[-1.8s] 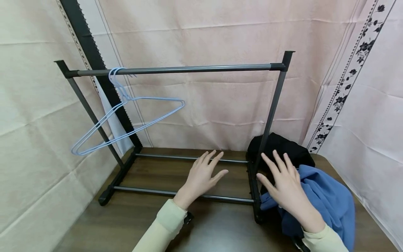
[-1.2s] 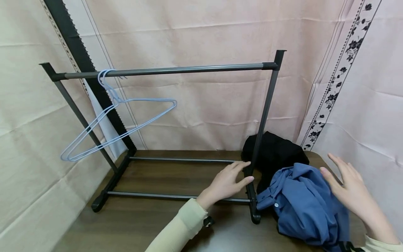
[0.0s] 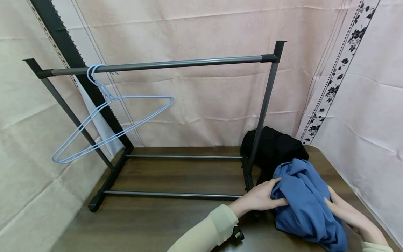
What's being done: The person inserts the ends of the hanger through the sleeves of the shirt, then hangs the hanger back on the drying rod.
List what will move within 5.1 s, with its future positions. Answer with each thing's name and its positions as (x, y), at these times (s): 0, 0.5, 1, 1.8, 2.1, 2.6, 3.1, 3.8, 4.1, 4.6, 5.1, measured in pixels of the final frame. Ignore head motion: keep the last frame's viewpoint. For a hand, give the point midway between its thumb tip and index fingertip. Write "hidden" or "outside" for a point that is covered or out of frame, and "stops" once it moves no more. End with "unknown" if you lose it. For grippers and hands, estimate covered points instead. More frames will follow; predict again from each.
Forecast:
blue collared shirt: (305, 202) (302, 204) (306, 197) (297, 176) (277, 173) (241, 176) (230, 187) (226, 183) (222, 185) (222, 185) (216, 181)
left hand: (283, 189) (283, 189) (287, 184) (280, 169) (263, 165) (232, 168) (219, 177) (196, 172) (206, 179) (209, 183) (195, 163)
right hand: (320, 187) (313, 184) (318, 175) (315, 158) (294, 155) (255, 162) (241, 175) (248, 173) (235, 190) (231, 191) (234, 178)

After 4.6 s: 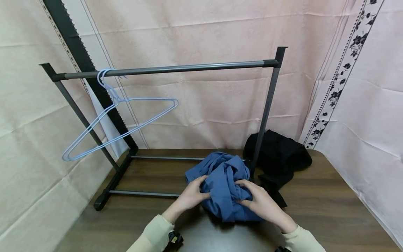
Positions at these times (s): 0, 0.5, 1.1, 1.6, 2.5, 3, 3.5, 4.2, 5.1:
blue collared shirt: (224, 186) (218, 182) (225, 194) (232, 201) (228, 203) (218, 196) (211, 168) (218, 197) (218, 203)
left hand: (212, 184) (198, 163) (192, 163) (210, 201) (199, 204) (183, 178) (158, 146) (161, 183) (191, 206)
right hand: (233, 192) (236, 179) (254, 180) (260, 195) (243, 191) (252, 185) (266, 171) (264, 162) (235, 192)

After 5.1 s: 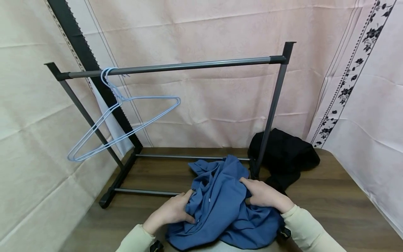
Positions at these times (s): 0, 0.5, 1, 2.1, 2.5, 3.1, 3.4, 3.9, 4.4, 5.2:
blue collared shirt: (222, 203) (217, 199) (212, 153) (219, 183) (219, 183) (222, 185) (222, 183) (218, 168) (222, 171) (227, 194)
left hand: (194, 205) (186, 182) (183, 139) (191, 176) (181, 192) (195, 196) (187, 188) (169, 152) (173, 153) (181, 203)
right hand: (239, 192) (237, 186) (235, 156) (247, 166) (237, 153) (231, 176) (232, 169) (238, 147) (248, 154) (248, 192)

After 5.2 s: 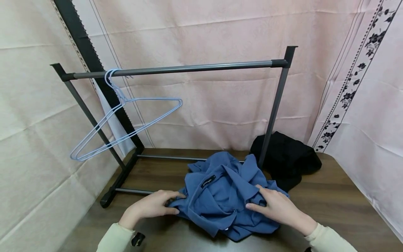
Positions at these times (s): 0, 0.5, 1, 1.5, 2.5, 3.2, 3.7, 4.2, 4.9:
left hand: (181, 205) (187, 194) (197, 200) (189, 186) (195, 158) (192, 159) (192, 155) (185, 147) (185, 152)
right hand: (248, 195) (239, 170) (210, 178) (216, 164) (223, 140) (230, 142) (227, 147) (225, 149) (222, 149)

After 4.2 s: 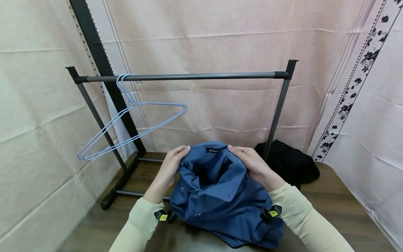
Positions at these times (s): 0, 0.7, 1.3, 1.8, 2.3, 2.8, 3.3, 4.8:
blue collared shirt: (224, 197) (223, 197) (224, 197) (225, 197) (229, 196) (230, 197) (231, 197) (234, 198)
light blue wire hanger: (133, 118) (133, 118) (133, 118) (133, 118) (133, 118) (133, 118) (138, 117) (153, 133)
left hand: (190, 150) (190, 155) (182, 150) (187, 153) (158, 135) (121, 117) (122, 120) (128, 135)
right hand: (228, 154) (225, 153) (231, 154) (228, 152) (225, 147) (229, 148) (231, 149) (243, 147)

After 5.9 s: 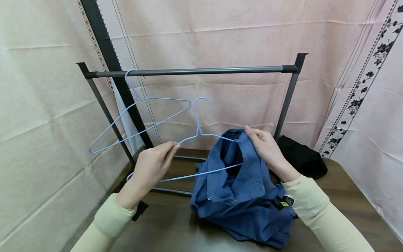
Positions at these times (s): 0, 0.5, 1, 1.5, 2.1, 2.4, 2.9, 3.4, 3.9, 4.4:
blue collared shirt: (241, 190) (245, 186) (254, 184) (250, 179) (252, 184) (253, 188) (254, 189) (254, 190) (252, 187) (253, 185)
light blue wire hanger: (200, 148) (222, 145) (223, 146) (214, 144) (222, 148) (230, 151) (239, 154) (240, 155) (244, 149) (248, 144)
left hand: (178, 148) (197, 148) (201, 149) (195, 146) (201, 150) (207, 151) (214, 152) (215, 150) (163, 120) (201, 151)
right hand: (248, 136) (245, 130) (241, 132) (277, 120) (258, 125) (246, 131) (238, 137) (238, 140) (243, 134) (247, 129)

